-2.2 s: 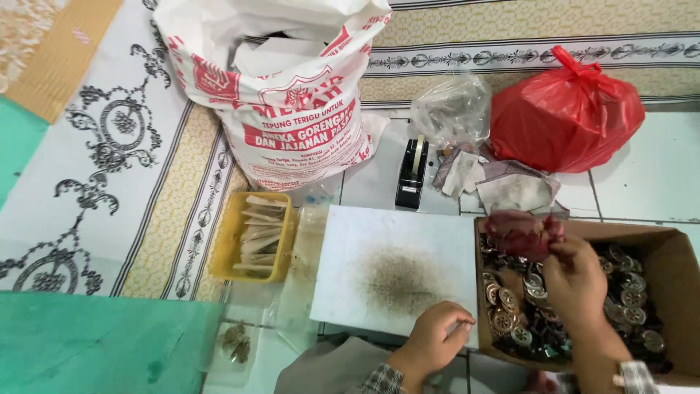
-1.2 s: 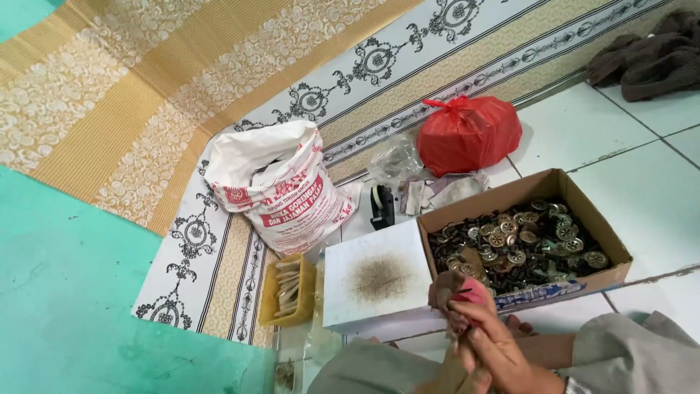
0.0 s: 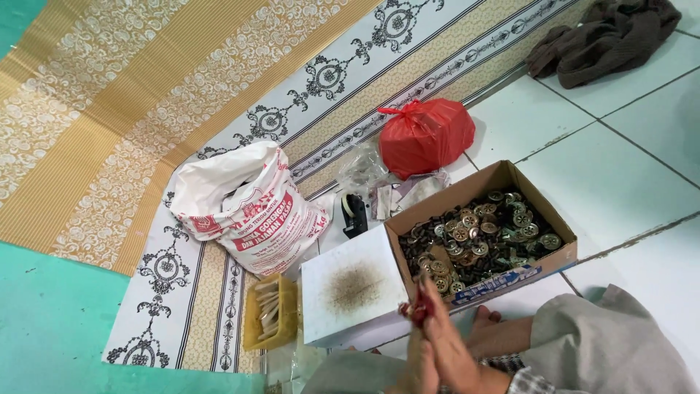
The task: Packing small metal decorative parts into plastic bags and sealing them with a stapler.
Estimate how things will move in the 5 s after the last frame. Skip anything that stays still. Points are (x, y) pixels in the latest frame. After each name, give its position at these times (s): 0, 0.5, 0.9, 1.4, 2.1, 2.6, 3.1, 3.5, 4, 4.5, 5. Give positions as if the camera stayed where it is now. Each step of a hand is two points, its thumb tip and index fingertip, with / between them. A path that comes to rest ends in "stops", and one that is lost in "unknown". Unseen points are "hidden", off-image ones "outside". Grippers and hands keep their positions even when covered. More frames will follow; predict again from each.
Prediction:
maroon cloth rag: (420, 306) (422, 316) (410, 309) (437, 320) (425, 308) (417, 300) (424, 310) (399, 311) (421, 343) (443, 327) (398, 183)
left hand: (427, 343)/(430, 297) (430, 332)/(425, 312) (404, 325)/(416, 323) (445, 350)/(462, 307) (419, 348)/(450, 308) (386, 332)/(423, 299) (431, 358)/(435, 312) (412, 341)/(404, 305) (408, 333)/(408, 328) (391, 314)/(389, 306) (369, 303)/(369, 293)
right hand: (438, 308)/(425, 271) (428, 292)/(409, 284) (408, 342)/(393, 316) (441, 286)/(447, 309) (429, 308)/(431, 315) (429, 300)/(410, 291) (430, 294)/(413, 305) (413, 328)/(402, 306) (416, 333)/(413, 330) (425, 326)/(420, 311) (373, 212)/(371, 190)

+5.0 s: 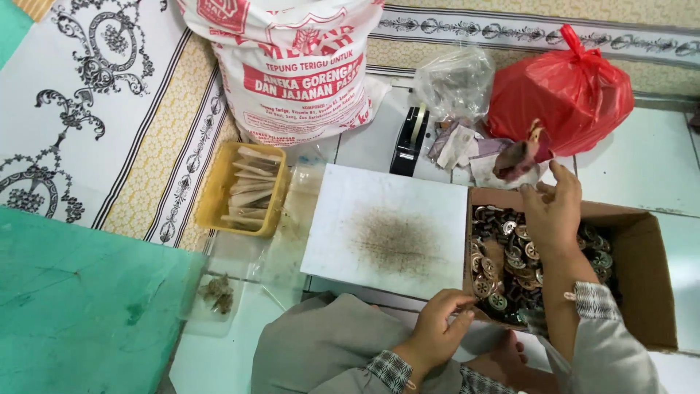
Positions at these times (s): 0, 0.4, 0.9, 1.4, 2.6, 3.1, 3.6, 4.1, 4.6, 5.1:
maroon cloth rag: (522, 155) (502, 165) stops
left hand: (469, 313)/(473, 299) (473, 340)/(480, 336) (475, 369)/(473, 345) (473, 375)/(472, 353) (470, 346)/(466, 338) (480, 345)/(472, 335) (481, 336)/(475, 328) (480, 341)/(473, 332) (469, 341)/(466, 333) (447, 356)/(449, 345)
right hand: (523, 194)/(549, 167) (484, 348)/(484, 319) (477, 360)/(480, 320) (475, 364)/(477, 324) (470, 347)/(467, 315) (462, 347)/(465, 332) (468, 339)/(467, 325) (467, 346)/(467, 325) (469, 344)/(467, 314) (465, 340)/(462, 321)

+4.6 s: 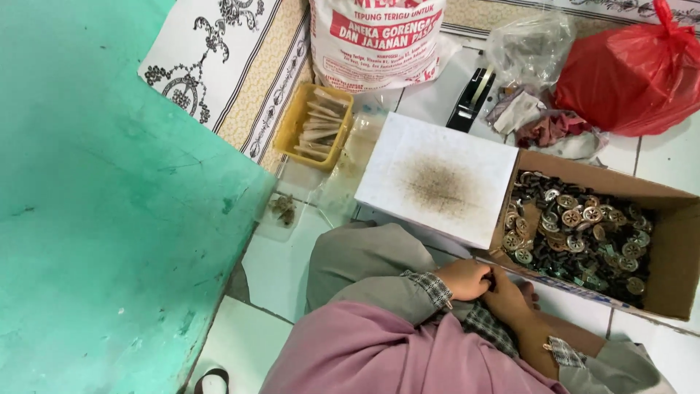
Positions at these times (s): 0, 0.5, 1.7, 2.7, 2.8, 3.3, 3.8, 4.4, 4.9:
small clear plastic bag: (337, 197) (337, 197) (337, 197) (337, 197) (337, 197) (336, 215) (340, 214) (539, 300) (466, 283)
left hand: (485, 285)/(483, 279) (464, 286)/(468, 277) (358, 200)/(361, 201) (342, 218)/(331, 206) (340, 217)/(330, 204) (327, 213)/(326, 211) (331, 241)/(321, 216) (498, 311)/(518, 300) (441, 272)/(442, 263)
right hand: (483, 292)/(487, 268) (481, 289)/(481, 273) (474, 296)/(469, 285) (460, 297)/(459, 295) (460, 299)/(460, 296) (466, 303)/(465, 299) (463, 312)/(461, 302) (586, 298)/(555, 279) (499, 294)/(502, 286)

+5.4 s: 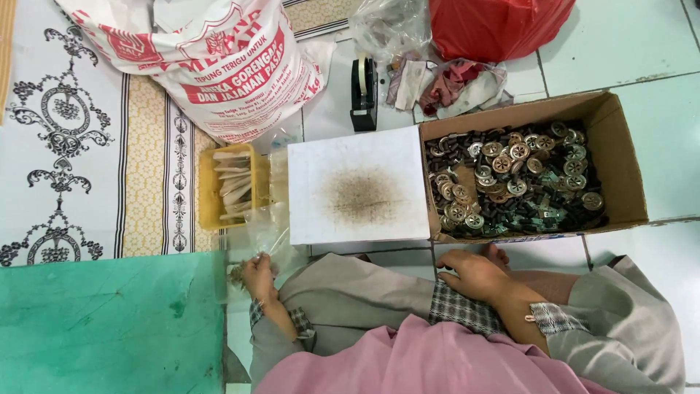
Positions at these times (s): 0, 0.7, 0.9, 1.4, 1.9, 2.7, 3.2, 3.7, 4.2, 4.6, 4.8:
small clear plastic bag: (270, 235) (283, 229) stops
round metal ornament: hidden hidden hidden hidden hidden (498, 152) (405, 186) (389, 174) (388, 172) stops
left hand: (265, 254)/(259, 254) (451, 252)/(453, 233) (460, 258)/(465, 234) (456, 245)/(462, 238) (457, 241)/(463, 238) (454, 239)/(459, 236) (456, 244)/(460, 237) (447, 246)/(455, 239) (398, 195)/(400, 197) (408, 188)/(403, 174) (430, 219)/(428, 204)
right hand: (441, 275)/(443, 268) (464, 262)/(464, 244) (466, 265)/(463, 247) (480, 223)/(482, 211) (472, 206)/(474, 189) (492, 179)/(498, 165) (412, 185)/(407, 177) (392, 181)/(390, 159) (390, 180)/(393, 154) (493, 189)/(491, 175) (503, 217)/(507, 202)

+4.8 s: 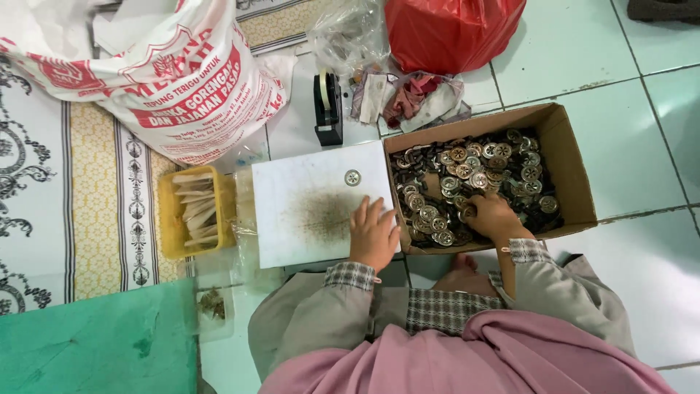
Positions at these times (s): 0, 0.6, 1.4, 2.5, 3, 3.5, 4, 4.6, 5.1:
round metal ornament: hidden (474, 217) (463, 212) (365, 188) stops
round metal ornament: hidden hidden hidden hidden hidden hidden (463, 213) (391, 231) (368, 203)
left hand: (397, 225)/(394, 211) (416, 272)/(416, 265) (407, 259)/(407, 251) (368, 213)/(357, 194) (396, 216)/(390, 198) (438, 218)/(440, 208) (448, 230)/(451, 212) (374, 257)/(374, 243) (367, 228)/(367, 215)
right hand: (468, 218)/(471, 204) (484, 225)/(488, 223) (464, 224)/(464, 212) (367, 192)/(367, 184) (464, 190)/(467, 182) (454, 188)/(469, 182) (463, 218)/(462, 204) (400, 228)/(396, 216) (384, 202)/(379, 191)

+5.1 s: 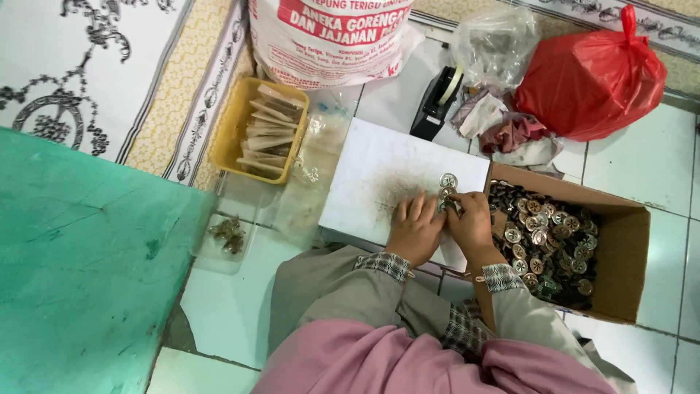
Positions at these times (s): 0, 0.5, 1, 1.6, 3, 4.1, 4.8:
round metal ornament: hidden hidden (512, 236) (510, 238) (439, 218) (437, 223) (437, 213)
round metal ornament: hidden hidden (483, 221) (476, 223) (418, 223) (429, 223) hidden
left hand: (439, 227)/(443, 214) (440, 235)/(445, 219) (488, 256)/(485, 250) (480, 256)/(477, 254) (413, 223)/(416, 217) (426, 222)/(431, 213) (427, 195)/(430, 176)
right hand: (451, 209)/(452, 197) (508, 230)/(509, 221) (502, 247)/(508, 235) (501, 248)/(507, 236) (443, 224)/(445, 213) (436, 230)/(440, 222) (446, 185)/(447, 176)

